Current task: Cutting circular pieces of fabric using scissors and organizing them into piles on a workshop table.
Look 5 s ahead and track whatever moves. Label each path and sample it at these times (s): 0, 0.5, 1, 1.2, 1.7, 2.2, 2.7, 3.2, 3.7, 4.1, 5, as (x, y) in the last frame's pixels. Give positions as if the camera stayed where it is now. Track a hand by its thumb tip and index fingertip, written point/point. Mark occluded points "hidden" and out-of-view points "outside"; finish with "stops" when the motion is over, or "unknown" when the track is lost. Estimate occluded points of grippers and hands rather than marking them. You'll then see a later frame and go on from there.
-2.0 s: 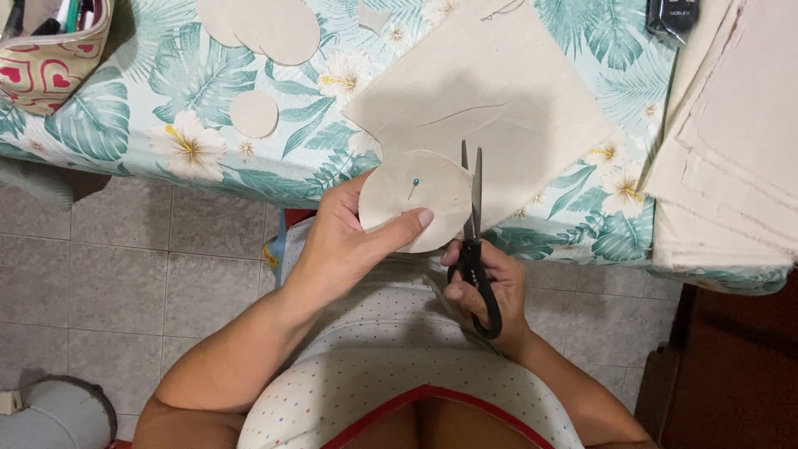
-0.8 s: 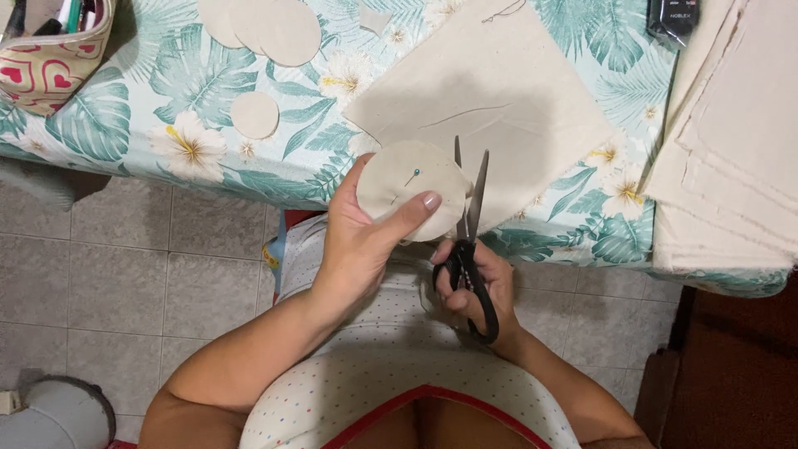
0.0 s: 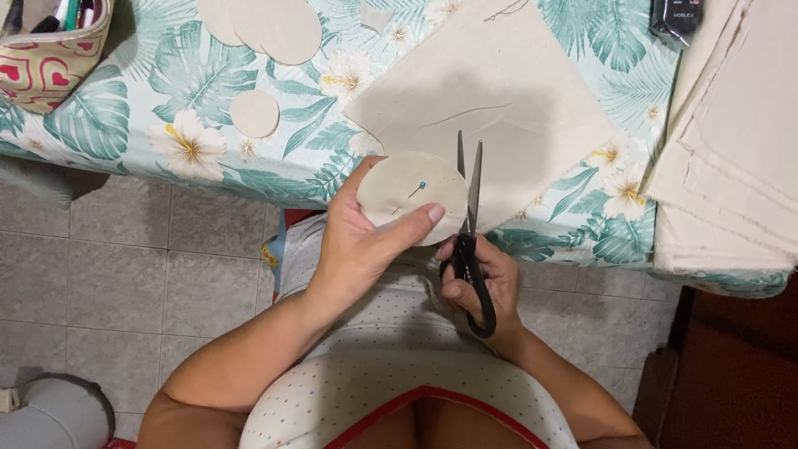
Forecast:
left hand: (440, 213)/(415, 175) (440, 214)/(416, 179) (439, 212)/(415, 173) (437, 210)/(413, 172) (433, 208)/(411, 169) (438, 211)/(423, 181) (440, 214)/(427, 182) (439, 210)/(426, 182) (439, 203)/(429, 181) (433, 196)/(427, 183) (434, 213)/(430, 193)

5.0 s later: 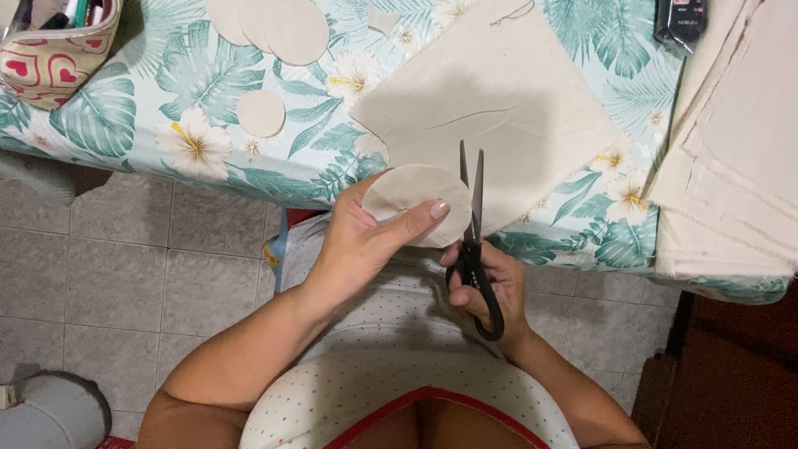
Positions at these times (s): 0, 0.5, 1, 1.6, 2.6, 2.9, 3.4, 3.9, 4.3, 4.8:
black-handled scissors: (471, 247) (471, 252) (473, 259) (473, 250) (483, 266) (484, 267) (482, 257) (480, 254) (483, 258) (494, 239)
cream fabric circle: (418, 206) (416, 208) (413, 211) (418, 215) (417, 224) (419, 223) (421, 222) (421, 223) (420, 225) (412, 223)
left hand: (439, 215)/(435, 195) (434, 206)/(429, 196) (434, 207)/(429, 198) (442, 216)/(432, 209) (435, 231)/(417, 232) (444, 225)/(430, 223) (441, 223)/(427, 221) (447, 224)/(429, 224) (449, 227)/(431, 223) (440, 222)/(428, 214)
right hand: (444, 292)/(444, 262) (439, 299)/(445, 271) (444, 303)/(450, 276) (452, 306)/(448, 264) (455, 314)/(462, 282) (457, 312)/(464, 284) (463, 316)/(458, 275) (455, 307)/(458, 273) (461, 307)/(464, 277) (473, 282)/(485, 245)

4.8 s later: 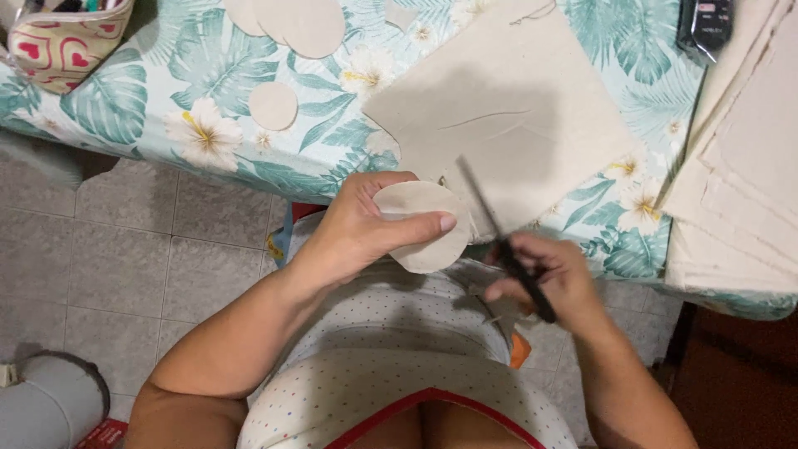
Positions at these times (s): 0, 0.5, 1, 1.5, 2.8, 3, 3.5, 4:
black-handled scissors: (506, 247) (518, 117) (500, 61) stops
cream fabric circle: (423, 226) (373, 205) (340, 170) (313, 88) (315, 25) (331, 41) (340, 85) (351, 105)
blue-headed pin: hidden (380, 198) hidden hidden hidden (284, 39) hidden hidden
left hand: (451, 226)/(439, 218) (351, 189)/(384, 179) (326, 166)/(365, 151) (283, 83)/(336, 82) (300, 65)/(332, 72) (283, 47)/(326, 46) (289, 71)/(339, 56) (291, 82)/(342, 77)
right hand: (479, 286)/(494, 250) (571, 141)/(567, 120) (351, 161)/(356, 148) (404, 45)/(402, 35) (310, 58)/(282, 38) (313, 49)/(291, 39) (474, 43)/(463, 11) (506, 54)/(507, 31)

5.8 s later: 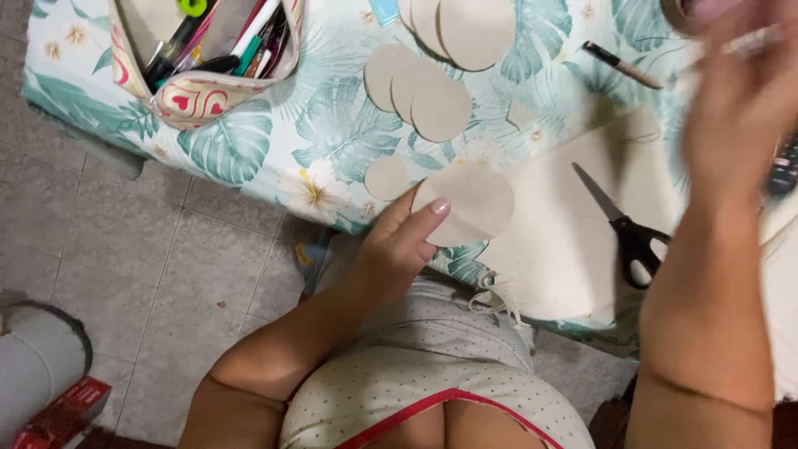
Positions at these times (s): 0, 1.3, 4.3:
cream fabric sheet with curved cutout: (580, 227) (580, 227) (557, 292)
left hand: (435, 230)/(449, 199) (482, 283)/(485, 280) (539, 264)/(621, 208)

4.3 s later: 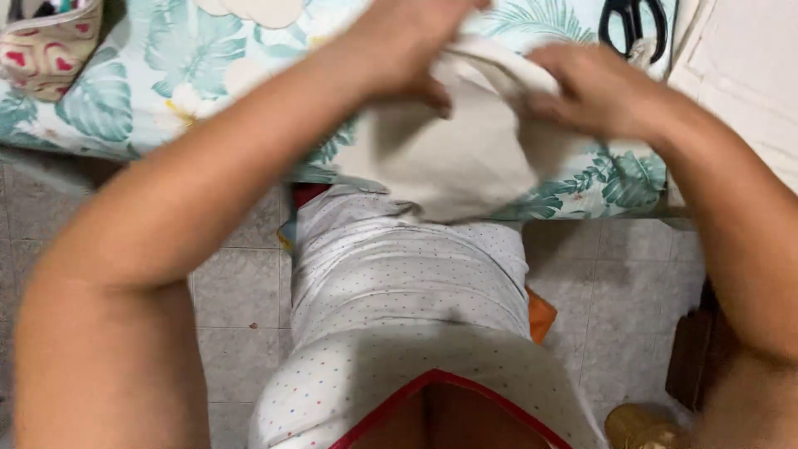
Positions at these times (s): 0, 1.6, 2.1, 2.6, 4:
cream fabric sheet with curved cutout: (461, 131) (619, 346) (561, 215) (489, 51) outside
gray round templates: hidden (476, 114) (475, 88) outside outside
left hand: (440, 113)/(482, 5) (496, 149)/(489, 107) (469, 85)/(454, 57) outside outside
right hand: (523, 99)/(521, 100) (636, 377)/(639, 341) unknown

